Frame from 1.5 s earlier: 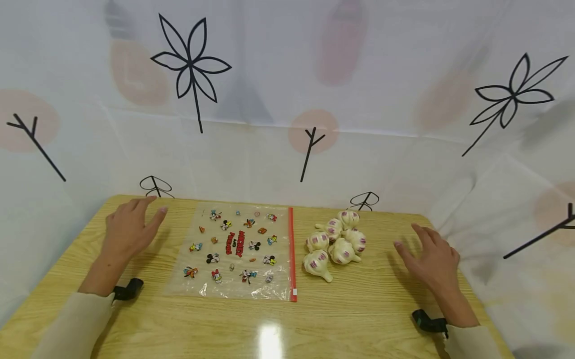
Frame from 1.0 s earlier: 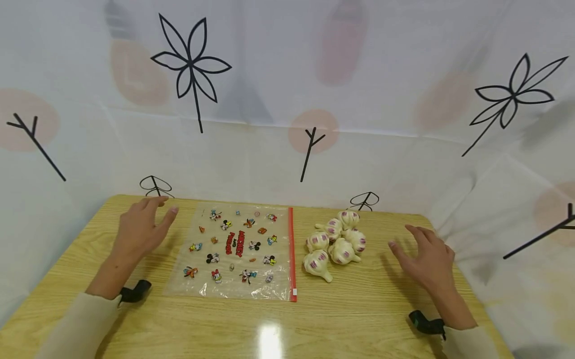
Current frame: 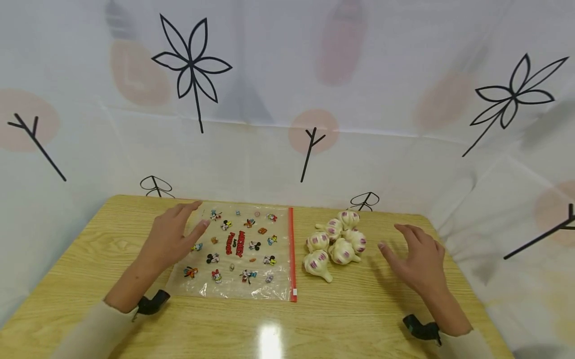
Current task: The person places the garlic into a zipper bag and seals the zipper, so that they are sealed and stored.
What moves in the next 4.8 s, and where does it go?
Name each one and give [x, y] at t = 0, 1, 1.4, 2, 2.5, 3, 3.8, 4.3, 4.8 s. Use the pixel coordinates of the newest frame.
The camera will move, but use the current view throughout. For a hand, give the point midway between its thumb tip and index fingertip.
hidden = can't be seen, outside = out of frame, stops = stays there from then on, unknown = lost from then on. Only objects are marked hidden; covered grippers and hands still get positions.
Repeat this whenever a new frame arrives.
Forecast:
left hand: [211, 212] [238, 225] [249, 227] [264, 232] [279, 239] [280, 253] unknown
right hand: [397, 237] [375, 239] [361, 238] [336, 239] [321, 242] [309, 252] [292, 277] stops

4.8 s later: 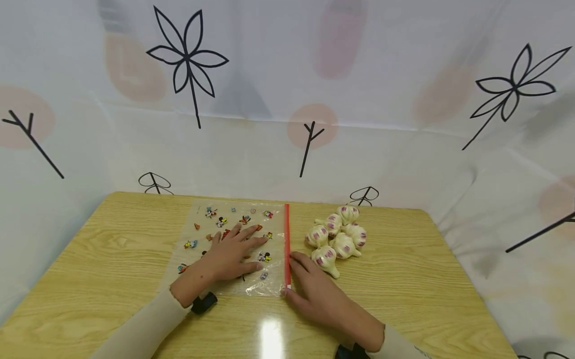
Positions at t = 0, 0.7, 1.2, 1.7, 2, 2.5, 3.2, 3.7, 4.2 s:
right hand: [292, 275] [292, 274] [291, 277] [285, 284] stops

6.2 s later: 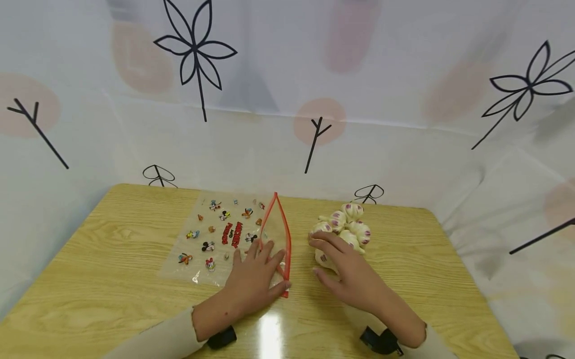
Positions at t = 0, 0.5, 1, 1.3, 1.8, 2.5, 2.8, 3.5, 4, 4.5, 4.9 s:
white garlic bulb with purple streaks: [323, 257] [323, 257] [327, 254] [326, 255] [319, 263] [314, 260] [309, 256] [289, 239] [274, 230] [274, 223] [267, 222]
right hand: [318, 258] [327, 251] [336, 250] [335, 258] [328, 265] [320, 261] [315, 256] [294, 237] [280, 229] [286, 219] [283, 224]

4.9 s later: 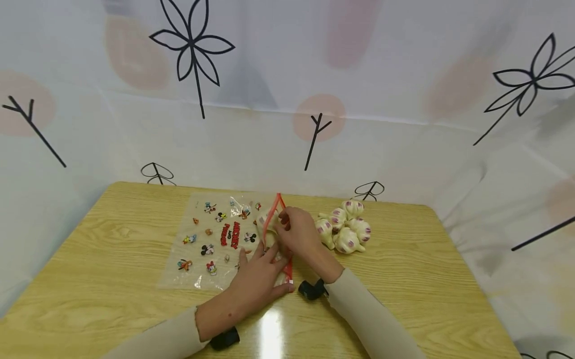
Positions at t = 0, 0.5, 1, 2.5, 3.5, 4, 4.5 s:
white garlic bulb with purple streaks: [324, 230] [324, 230] [324, 230] [319, 230] [313, 236] [309, 238] [308, 241]
right hand: [284, 223] [282, 224] [289, 226] [329, 231] [325, 240] [316, 240] [314, 243]

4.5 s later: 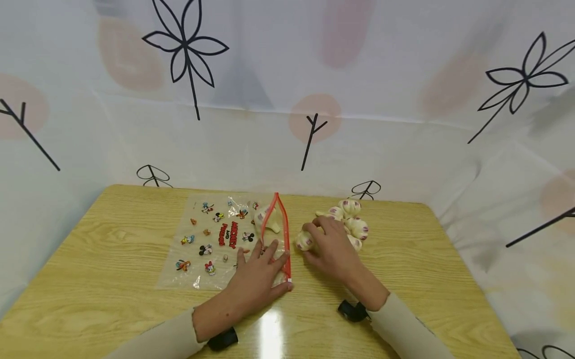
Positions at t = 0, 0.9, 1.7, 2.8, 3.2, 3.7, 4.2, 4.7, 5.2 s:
white garlic bulb with purple streaks: [305, 240] [290, 225] [277, 219] [272, 221] [272, 222] [263, 218] [260, 216] [260, 216] [255, 213]
right hand: [311, 242] [296, 227] [287, 213] [287, 214] [284, 217] [281, 222] [286, 216] [277, 218] [271, 215]

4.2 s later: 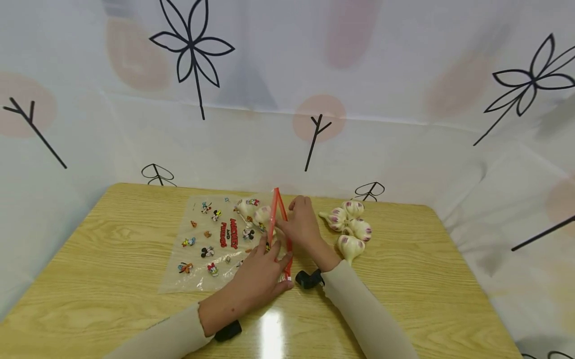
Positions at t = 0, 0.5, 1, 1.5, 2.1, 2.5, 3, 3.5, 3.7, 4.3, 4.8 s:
white garlic bulb with purple streaks: [351, 246] [351, 246] [351, 246] [351, 246] [349, 246] [347, 246] [347, 249] [345, 250] [343, 251] [335, 247] [324, 239]
right hand: [289, 217] [280, 219] [274, 215] [287, 226] [318, 233] [353, 238] [355, 247] [353, 251] [352, 253] [343, 249] [333, 241]

